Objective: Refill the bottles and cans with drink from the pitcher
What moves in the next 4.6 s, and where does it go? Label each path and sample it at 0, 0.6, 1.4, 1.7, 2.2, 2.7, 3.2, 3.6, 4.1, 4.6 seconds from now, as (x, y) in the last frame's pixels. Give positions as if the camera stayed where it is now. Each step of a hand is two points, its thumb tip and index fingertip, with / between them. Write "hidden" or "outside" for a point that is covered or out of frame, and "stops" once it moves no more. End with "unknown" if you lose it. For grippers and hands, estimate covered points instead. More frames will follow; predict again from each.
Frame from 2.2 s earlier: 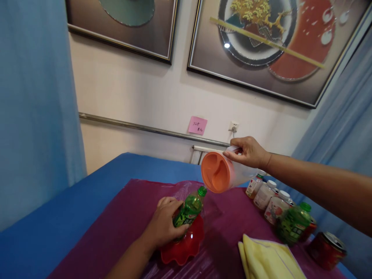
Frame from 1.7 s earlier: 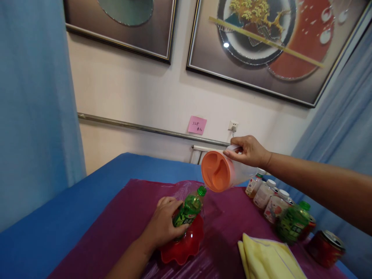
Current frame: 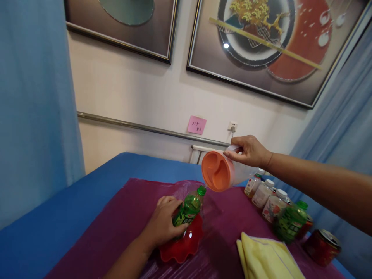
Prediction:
clear plastic pitcher: (235, 170) (235, 170) (233, 171) (232, 171) (232, 171) (232, 171) (231, 171) (228, 170) (228, 170) (221, 191)
orange pitcher lid: (217, 170) (217, 172) (215, 173) (214, 173) (214, 174) (214, 175) (212, 177) (211, 179) (211, 178) (223, 171)
left hand: (184, 226)/(185, 208) (184, 226)/(185, 208) (185, 226)/(184, 212) (185, 226)/(184, 212) (185, 226)/(184, 212) (185, 226)/(184, 212) (185, 226)/(185, 213) (185, 226)/(185, 209) (185, 226)/(184, 210) (184, 215)/(181, 199)
right hand: (224, 153)/(240, 154) (225, 154)/(241, 154) (222, 156)/(238, 155) (221, 155)/(237, 155) (221, 156)/(237, 156) (221, 158)/(236, 156) (220, 161)/(235, 158) (217, 164)/(232, 159) (218, 162)/(232, 158) (242, 173)/(242, 185)

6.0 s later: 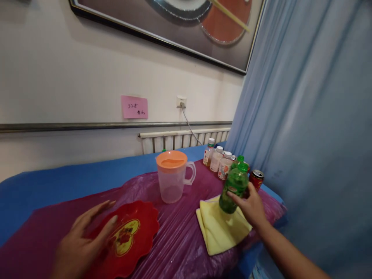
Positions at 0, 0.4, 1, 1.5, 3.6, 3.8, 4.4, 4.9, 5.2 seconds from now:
green plastic bottle: (234, 188) (249, 181) (250, 187) stops
right hand: (228, 193)/(235, 184) (242, 182)/(250, 179) (229, 222)/(230, 205) (197, 194)/(201, 180) (197, 183)/(200, 177) (201, 194)/(202, 188) (206, 208)/(206, 210) stops

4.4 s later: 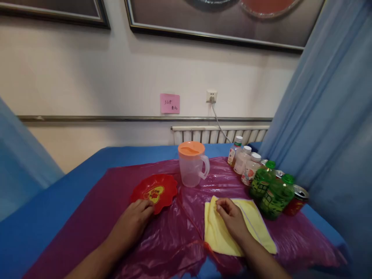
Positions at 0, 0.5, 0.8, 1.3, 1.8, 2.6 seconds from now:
left hand: (151, 212)/(155, 214) (127, 219)/(134, 216) (129, 211)/(135, 201) (128, 176)/(124, 148) (113, 163)/(65, 142) (122, 161)/(94, 138)
right hand: (216, 205)/(217, 207) (217, 206)/(218, 209) (215, 206)/(215, 206) (200, 172)/(211, 156) (173, 166)/(196, 143) (180, 162)/(192, 140)

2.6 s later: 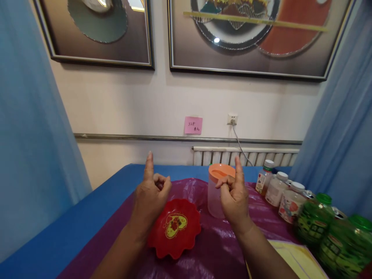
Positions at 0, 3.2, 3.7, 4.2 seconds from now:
red scalloped dish: (174, 227) (174, 227) (184, 221) (210, 201)
left hand: (168, 177)/(148, 153) outside/(175, 260) (182, 255)/(182, 253) (205, 234)/(206, 235)

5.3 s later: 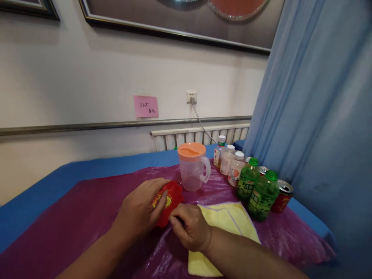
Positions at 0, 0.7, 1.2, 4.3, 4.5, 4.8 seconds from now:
orange pitcher lid: (191, 150) (193, 147) (194, 145) (95, 240) stops
red scalloped dish: (165, 201) (158, 204) stops
right hand: (172, 221)/(170, 223) (208, 157)/(205, 167) (208, 160)/(206, 170) (202, 236)/(200, 234) (215, 242)/(213, 243) (232, 247)/(229, 232)

